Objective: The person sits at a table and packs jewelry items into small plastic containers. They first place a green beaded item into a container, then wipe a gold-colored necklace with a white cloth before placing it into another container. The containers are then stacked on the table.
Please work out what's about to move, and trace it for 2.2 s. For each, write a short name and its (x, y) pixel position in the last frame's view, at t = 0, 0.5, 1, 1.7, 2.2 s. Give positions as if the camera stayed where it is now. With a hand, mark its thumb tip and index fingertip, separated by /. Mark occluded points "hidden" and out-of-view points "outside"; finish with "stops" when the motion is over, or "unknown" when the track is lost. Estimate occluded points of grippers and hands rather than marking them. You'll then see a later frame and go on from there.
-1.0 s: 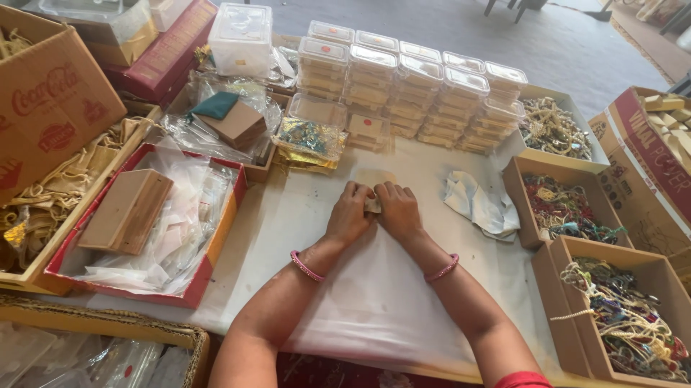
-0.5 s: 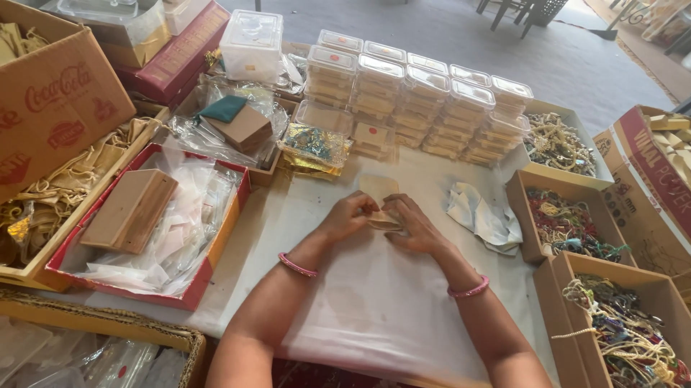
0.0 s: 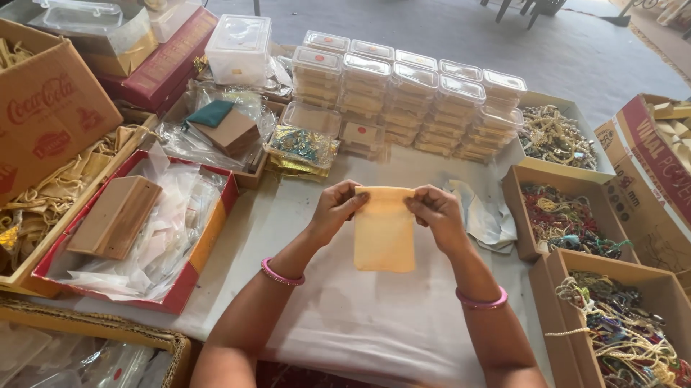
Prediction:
small beige cloth pouch: (384, 228) (371, 223) (369, 219) (374, 216) (378, 230)
left hand: (364, 195)/(367, 195) (347, 240)/(355, 232) (358, 237)/(366, 230) (369, 239)/(367, 238) (371, 227)/(368, 222)
right hand: (411, 200)/(412, 198) (407, 232)/(403, 230) (379, 238)/(379, 233) (389, 243)/(380, 236) (391, 223)/(386, 215)

